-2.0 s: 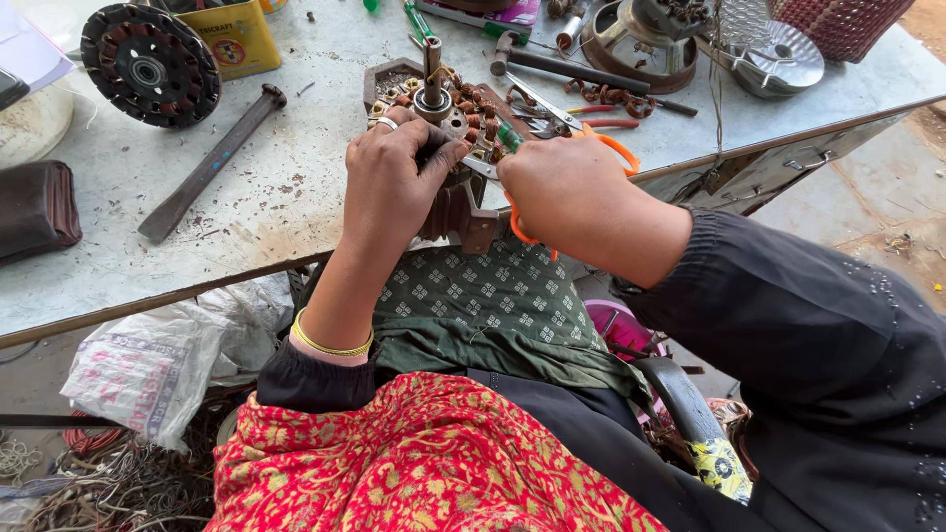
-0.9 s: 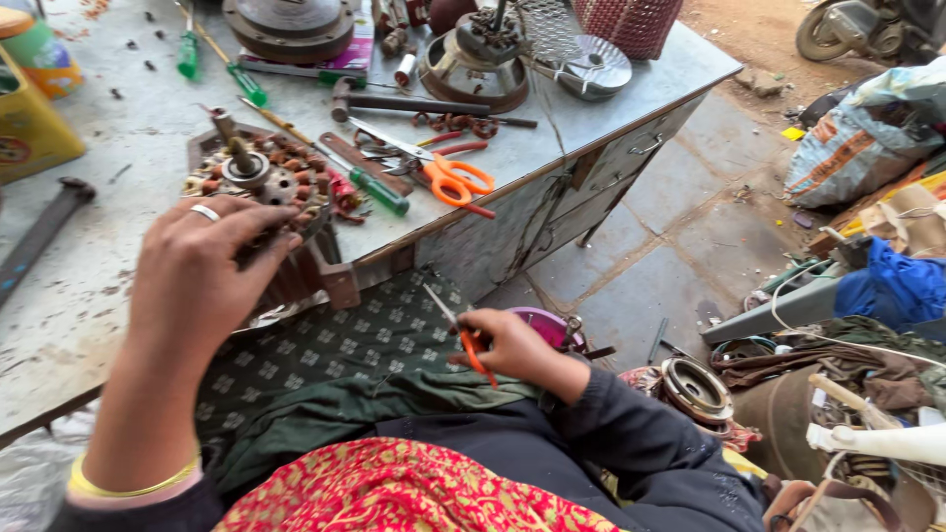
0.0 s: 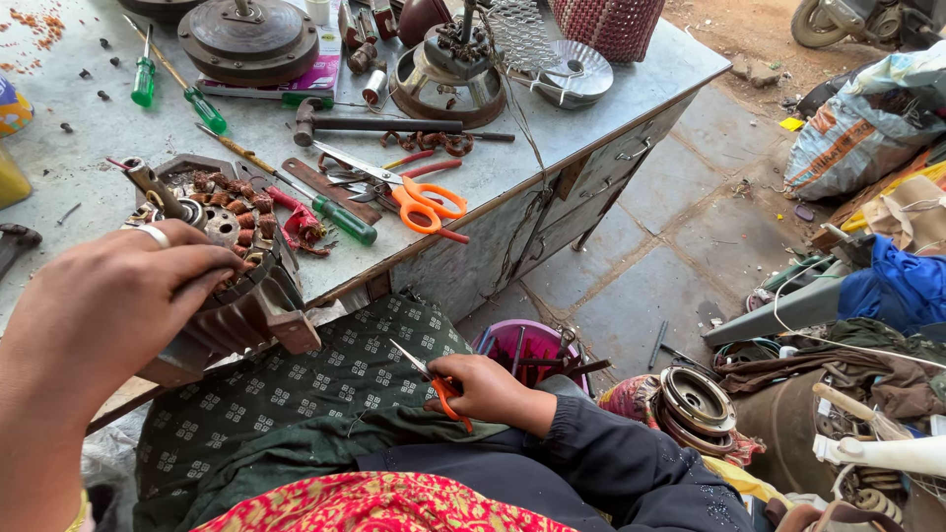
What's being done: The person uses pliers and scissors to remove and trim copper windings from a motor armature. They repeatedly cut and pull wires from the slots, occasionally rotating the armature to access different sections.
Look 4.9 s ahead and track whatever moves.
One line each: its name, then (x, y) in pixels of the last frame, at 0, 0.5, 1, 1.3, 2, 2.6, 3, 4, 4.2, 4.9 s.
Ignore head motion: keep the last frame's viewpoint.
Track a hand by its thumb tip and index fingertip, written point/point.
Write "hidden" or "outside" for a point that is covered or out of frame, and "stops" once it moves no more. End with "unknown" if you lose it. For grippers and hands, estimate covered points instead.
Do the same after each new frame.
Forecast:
small orange-handled scissors: (436, 383) (438, 385) (434, 384) (434, 384) (435, 390) (435, 394) (436, 371) (308, 289) (313, 290) (380, 291)
left hand: (214, 279)/(223, 260) (185, 288)/(225, 243) (218, 265)/(228, 228) (237, 274)/(229, 230) (246, 267)/(216, 261) (245, 274)/(216, 259) (212, 298)/(118, 214) (161, 333)/(127, 245) (172, 330)/(129, 245) (166, 330)/(107, 257)
right hand: (428, 411)/(429, 375) (430, 413)/(429, 377) (431, 416)/(430, 382) (429, 414)/(432, 378) (432, 415)/(429, 381) (437, 410)/(427, 382) (428, 407)/(427, 361) (313, 333)/(312, 269) (324, 320)/(324, 276) (374, 330)/(372, 289)

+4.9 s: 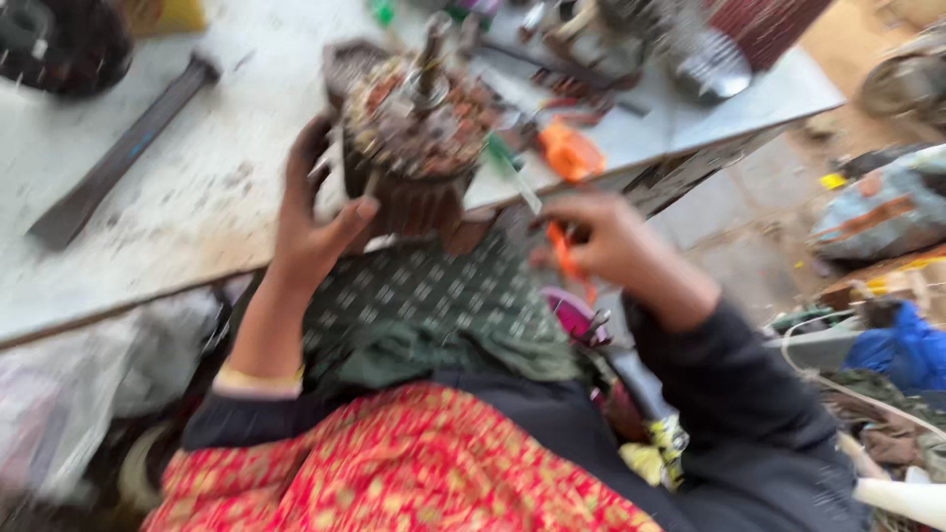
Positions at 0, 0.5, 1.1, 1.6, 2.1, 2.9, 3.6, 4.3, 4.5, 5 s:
small orange-handled scissors: (548, 229) (542, 315) (535, 335) (538, 336) (538, 337) (537, 335) (543, 263) (532, 208) (541, 204) (525, 202)
left hand: (368, 209)/(316, 122) (441, 132)/(416, 124) (421, 137)/(398, 138) (447, 135)/(419, 127) (431, 144)/(391, 126) (434, 125)/(409, 115) (433, 123)/(421, 121) (462, 141)/(432, 132) (464, 140)/(445, 136) (452, 143)/(438, 135)
right hand: (535, 263)/(535, 225) (528, 334)/(538, 308) (527, 356)/(530, 326) (529, 354)/(533, 325) (530, 357)/(537, 331) (527, 355)/(531, 323) (531, 296)/(544, 250) (528, 245)/(538, 191) (540, 242)/(543, 185) (526, 236)/(524, 184)

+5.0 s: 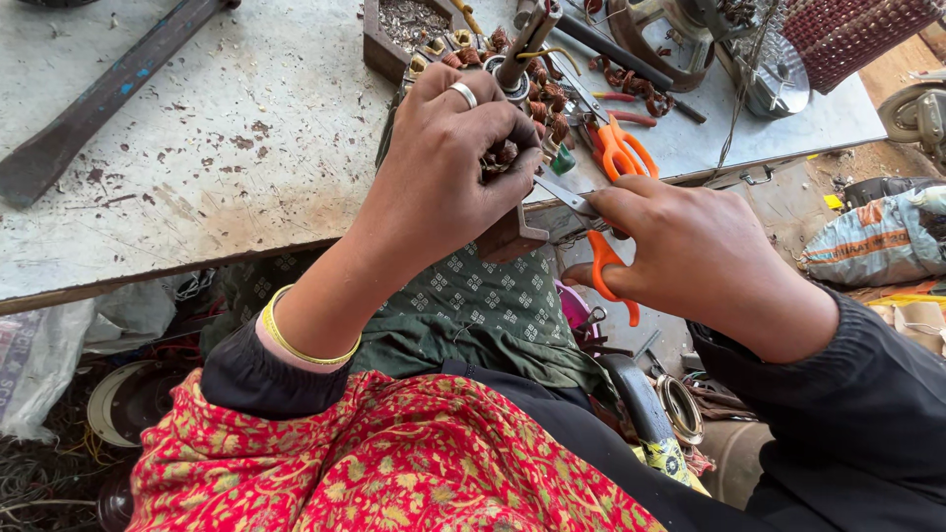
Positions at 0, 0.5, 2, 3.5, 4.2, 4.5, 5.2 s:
small orange-handled scissors: (594, 231) (586, 228) (568, 342) (561, 349) stops
left hand: (532, 155)/(517, 141) (533, 158)/(522, 146) (532, 195)/(534, 171) (551, 189)/(551, 170) (542, 179)/(512, 152) (542, 178)/(508, 153) (544, 191)/(527, 180)
right hand: (590, 270)/(596, 208) (592, 279)/(613, 227) (552, 359)/(561, 330) (550, 366)/(555, 337) stops

